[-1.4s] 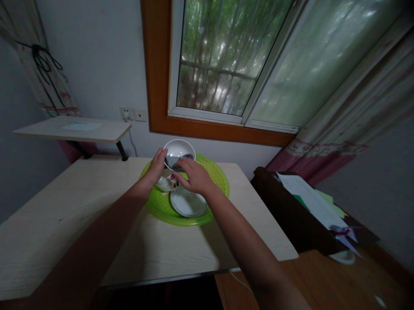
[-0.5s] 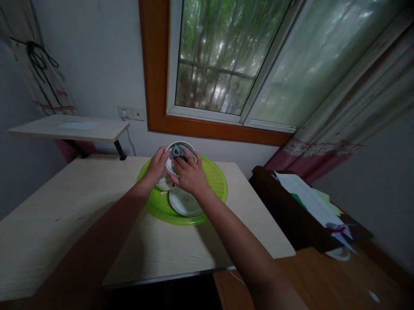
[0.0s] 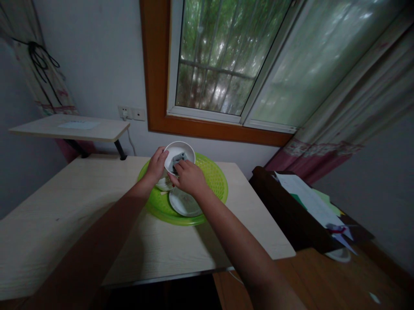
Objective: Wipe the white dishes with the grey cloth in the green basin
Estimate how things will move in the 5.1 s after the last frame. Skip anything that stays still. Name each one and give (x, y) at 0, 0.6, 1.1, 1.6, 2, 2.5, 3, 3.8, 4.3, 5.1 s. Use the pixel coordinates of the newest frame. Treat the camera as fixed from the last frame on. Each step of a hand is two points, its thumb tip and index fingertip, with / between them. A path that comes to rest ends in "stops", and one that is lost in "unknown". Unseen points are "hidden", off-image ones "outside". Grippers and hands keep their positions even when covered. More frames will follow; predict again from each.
grey cloth: (179, 159) (177, 152) (174, 159) (174, 161) (175, 162) (174, 155) (177, 157) (179, 151) (180, 158) (177, 153)
right hand: (170, 174)/(174, 170) (170, 176)/(173, 158) (171, 176)/(173, 167) (179, 168)/(181, 166) (181, 166)/(183, 170) (171, 175)/(170, 166) (170, 177)/(176, 166) (172, 178)/(172, 157) (171, 176)/(178, 164) (172, 178)/(171, 157)

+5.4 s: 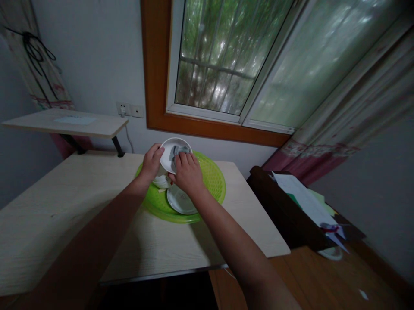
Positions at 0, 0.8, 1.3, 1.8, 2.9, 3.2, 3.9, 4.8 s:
grey cloth: (178, 152) (174, 154) (178, 161) (171, 155) (169, 160) (168, 157) (178, 155) (167, 155)
left hand: (163, 149)/(166, 151) (166, 150)/(170, 151) (164, 149)/(167, 151) (163, 149)/(166, 152) (162, 149)/(165, 151) (162, 149)/(166, 151) (163, 149)/(164, 146) (162, 150)/(161, 143)
right hand: (171, 174)/(175, 157) (169, 177)/(168, 156) (170, 174)/(177, 167) (169, 176)/(165, 163) (171, 175)/(167, 168) (169, 179)/(163, 164) (172, 168)/(173, 164) (167, 179)/(162, 163)

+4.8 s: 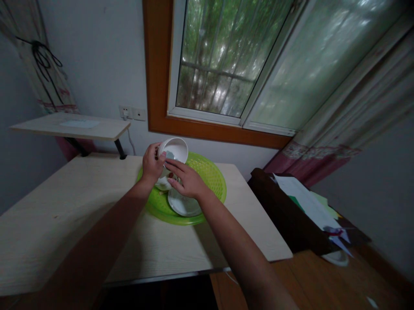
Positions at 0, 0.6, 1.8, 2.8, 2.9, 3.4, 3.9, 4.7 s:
white bowl: (173, 154) (175, 155) (180, 160) (179, 159) (178, 158) (177, 156) (178, 157) (176, 153)
grey cloth: (169, 158) (179, 152) (179, 155) (171, 162) (170, 159) (176, 162) (183, 154) (171, 159)
left hand: (164, 152)/(163, 146) (164, 152)/(164, 149) (168, 154)/(172, 153) (168, 155)/(170, 152) (167, 154)/(169, 151) (166, 153)/(167, 149) stops
right hand: (168, 181)/(164, 165) (175, 169)/(175, 162) (166, 181)/(168, 159) (172, 178)/(167, 168) (172, 180)/(165, 165) (173, 172)/(173, 171) (176, 167)/(178, 161) (170, 179)/(167, 167)

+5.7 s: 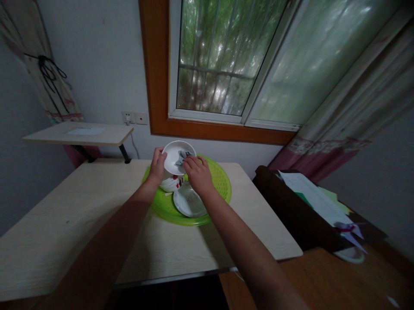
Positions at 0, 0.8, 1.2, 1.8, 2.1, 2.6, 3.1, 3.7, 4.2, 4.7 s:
white bowl: (179, 158) (179, 155) (179, 155) (187, 165) (184, 191) (191, 182) (190, 177) (188, 178) (185, 174) (187, 179)
grey cloth: (182, 158) (176, 161) (179, 158) (187, 169) (190, 184) (194, 182) (184, 188) (190, 177) (179, 186) (188, 177)
left hand: (165, 153)/(166, 152) (166, 154)/(164, 150) (166, 153)/(164, 148) (176, 161)/(178, 155) (185, 175)/(187, 178) (183, 171)/(186, 167) (179, 169)/(182, 162) (179, 170)/(182, 161) (174, 168)/(177, 161) (177, 171)/(179, 163)
right hand: (185, 168)/(181, 166) (179, 176)/(172, 168) (180, 175)/(176, 166) (193, 180)/(188, 179) (198, 196)/(193, 196) (200, 196)/(193, 191) (186, 205)/(181, 191) (192, 195)/(188, 188) (181, 200)/(173, 181) (199, 191)/(190, 186)

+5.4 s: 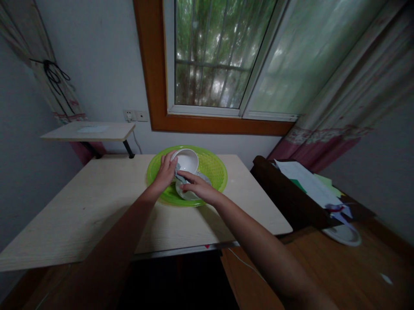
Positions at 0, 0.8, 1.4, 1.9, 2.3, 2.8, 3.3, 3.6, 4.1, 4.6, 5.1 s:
white bowl: (184, 164) (185, 166) (185, 165) (184, 168) (186, 170) (186, 166) (185, 165) (186, 165) (189, 171) (184, 162) (178, 167)
grey cloth: (180, 172) (185, 168) (182, 172) (188, 168) (188, 169) (180, 172) (187, 163) (188, 165) (189, 166) (181, 169) (179, 170)
left hand: (175, 158)/(177, 152) (177, 159)/(179, 154) (175, 158)/(177, 153) (175, 160)/(174, 158) (180, 160)/(179, 158) (176, 159)/(176, 155) (175, 158)/(176, 154) (176, 163)/(177, 157) (182, 162)/(181, 160) (173, 158)/(173, 153) (167, 167)/(169, 157)
right hand: (180, 187)/(174, 171) (187, 187)/(182, 175) (187, 185)/(180, 177) (193, 175)/(191, 173) (194, 179)/(190, 176) (180, 187)/(172, 172) (195, 175)/(188, 170) (194, 173)/(189, 169) (198, 176)/(191, 173) (185, 183)/(178, 174) (185, 179)/(180, 174)

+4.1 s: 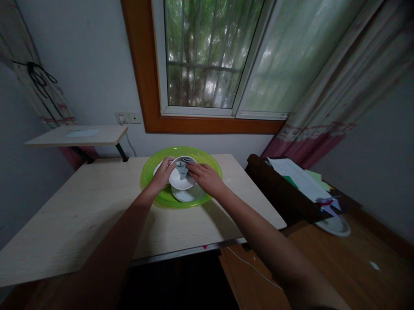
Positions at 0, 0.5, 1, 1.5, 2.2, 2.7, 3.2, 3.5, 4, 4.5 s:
white bowl: (183, 173) (178, 164) (172, 169) (173, 171) (175, 166) (173, 168) stops
grey cloth: (184, 168) (176, 171) (174, 172) (174, 171) (170, 172) (176, 170) (169, 175) (176, 173) (171, 176) (169, 176)
left hand: (176, 164)/(175, 162) (167, 160)/(166, 156) (161, 170)/(163, 160) (164, 172)/(161, 160) (168, 169)/(164, 156) (164, 167)/(164, 158) (163, 166)/(164, 160) stops
right hand: (193, 177)/(185, 174) (180, 185)/(173, 176) (180, 181)/(175, 176) (181, 181)/(175, 177) (175, 189)/(167, 180) (177, 186)/(176, 178) (175, 187)/(169, 185) (180, 184)/(178, 179) (177, 189)/(172, 185) (175, 189)/(166, 180)

